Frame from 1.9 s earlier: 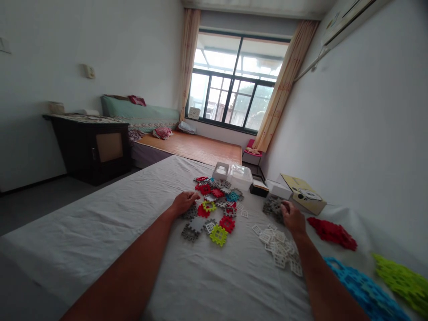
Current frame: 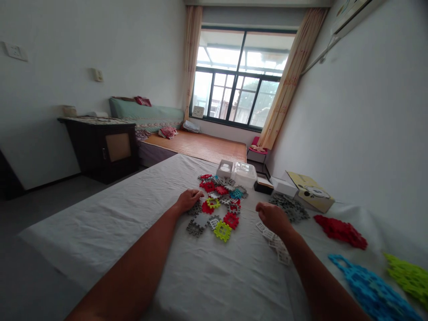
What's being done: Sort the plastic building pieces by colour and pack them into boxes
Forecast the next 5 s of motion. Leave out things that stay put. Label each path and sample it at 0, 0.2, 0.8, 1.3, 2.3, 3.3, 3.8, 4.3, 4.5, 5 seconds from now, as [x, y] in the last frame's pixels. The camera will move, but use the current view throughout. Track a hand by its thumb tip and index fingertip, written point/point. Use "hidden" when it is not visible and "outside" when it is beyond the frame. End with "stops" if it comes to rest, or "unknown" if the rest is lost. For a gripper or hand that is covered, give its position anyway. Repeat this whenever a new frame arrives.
red square building piece: [231, 220] [231, 220] [230, 220] [237, 225] [241, 221] [341, 228] hidden hidden hidden hidden
red toothed building piece: [221, 190] [221, 190] [221, 190] [221, 190] [221, 190] [221, 190] [221, 190] [220, 190] [220, 191] [281, 210]
right hand: [263, 213]/[257, 214] [254, 218]/[246, 213] [236, 228]/[225, 220] [241, 219]/[234, 217] [245, 216]/[240, 216] [347, 237]/[342, 223] [265, 210]/[261, 207] [218, 193]/[223, 189] [225, 194]/[226, 195] [289, 211]/[287, 210]

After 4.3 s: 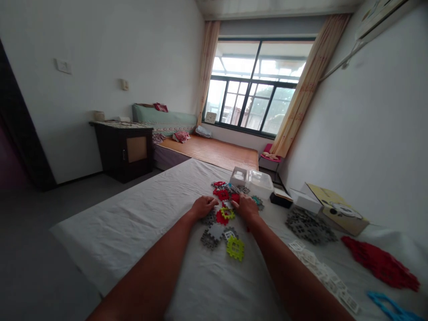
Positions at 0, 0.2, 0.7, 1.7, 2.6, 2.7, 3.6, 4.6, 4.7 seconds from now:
red toothed building piece: [235, 199] [235, 200] [305, 227] hidden hidden hidden hidden hidden hidden
small red building piece: hidden hidden [238, 201] [236, 202] [368, 237] [390, 248] hidden hidden hidden
red square frame piece: [253, 217] [253, 217] [253, 217] [253, 217] [253, 217] [253, 217] [249, 210] [307, 213] [344, 220]
white window insert: hidden hidden [253, 211] [253, 211] [253, 211] [253, 211] [250, 211] [271, 257] [271, 257]
right hand: [233, 202]/[238, 198] [240, 204]/[242, 204] [315, 230]/[312, 228] [243, 207]/[233, 200] [370, 232]/[364, 230] [389, 244]/[386, 241] [249, 214]/[250, 209] [307, 222]/[304, 212] [339, 227]/[341, 222]

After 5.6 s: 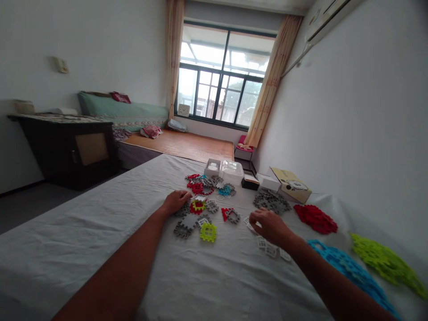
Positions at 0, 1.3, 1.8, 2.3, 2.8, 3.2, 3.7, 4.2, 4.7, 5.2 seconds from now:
red triangular building piece: [225, 214] [217, 218] [294, 201] hidden hidden hidden hidden hidden hidden hidden
grey square frame piece: [233, 216] [223, 221] [246, 235] [246, 235] [265, 204] hidden hidden hidden hidden hidden
grey toothed building piece: [212, 207] [212, 207] [212, 207] [212, 207] [212, 207] [212, 207] [213, 211] [294, 206] [278, 197] hidden
right hand: [253, 223]/[252, 227] [219, 226]/[218, 216] [293, 204]/[296, 205] [264, 225]/[257, 214] [263, 212]/[262, 200] [244, 202]/[243, 195] [217, 212]/[213, 210] [301, 204]/[301, 203] [282, 199]/[280, 194] [204, 204]/[197, 201]

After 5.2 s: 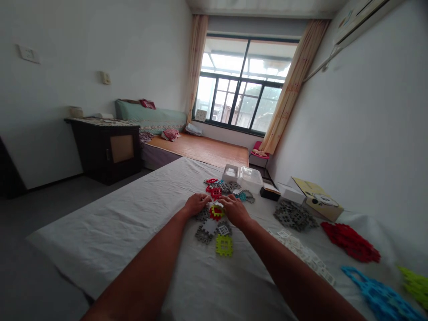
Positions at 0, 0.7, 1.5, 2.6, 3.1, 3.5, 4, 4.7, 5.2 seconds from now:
lime green square frame piece: [217, 213] [217, 213] [214, 217] [240, 230] [255, 228] [427, 268] hidden hidden hidden
lime green square frame piece: [224, 245] [224, 245] [224, 245] [224, 245] [224, 245] [224, 245] [224, 245] [240, 255] [399, 250]
small light grey building piece: [219, 204] [301, 205] hidden hidden hidden hidden hidden hidden hidden
left hand: [211, 198]/[211, 202] [211, 198]/[211, 203] [211, 198]/[211, 203] [217, 199]/[212, 206] [216, 203]/[215, 204] [220, 205]/[217, 206] [226, 208]/[224, 210] [211, 195]/[212, 199] [212, 196]/[212, 199]
right hand: [225, 209]/[218, 205] [299, 204]/[299, 203] [217, 226]/[213, 218] [245, 240]/[244, 226] [260, 239]/[260, 226] [427, 271]/outside [341, 243]/[331, 231] [250, 271]/[238, 249] [384, 253]/[384, 245]

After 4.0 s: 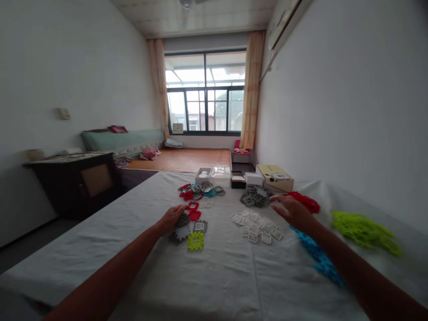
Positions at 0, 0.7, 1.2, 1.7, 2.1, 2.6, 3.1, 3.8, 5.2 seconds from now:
lime green square frame piece: [196, 241] [206, 243] [320, 200] hidden hidden hidden hidden hidden hidden
white window insert: [207, 204] [207, 204] [207, 204] [207, 204] [207, 204] hidden hidden hidden [221, 212]
left hand: [187, 207]/[190, 210] [176, 200]/[180, 203] [178, 200]/[181, 204] [184, 205]/[181, 210] [179, 198]/[182, 202] [172, 195]/[176, 195] [170, 196]/[175, 195] [178, 197]/[183, 199] [177, 197]/[182, 199]
right hand: [273, 206]/[269, 200] [204, 249]/[197, 236] [307, 204]/[310, 200] unknown

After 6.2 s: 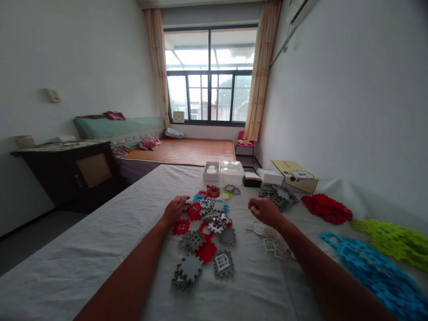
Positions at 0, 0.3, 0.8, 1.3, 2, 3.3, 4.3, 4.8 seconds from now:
light grey square frame piece: [220, 218] [220, 218] [220, 218] [218, 215] [239, 202] hidden hidden hidden
right hand: [254, 208]/[250, 210] [252, 216]/[249, 212] [235, 222]/[230, 220] [225, 218]/[222, 218] [246, 199]/[245, 198] [221, 220]/[215, 218] [231, 213]/[225, 208] [224, 215]/[218, 214]

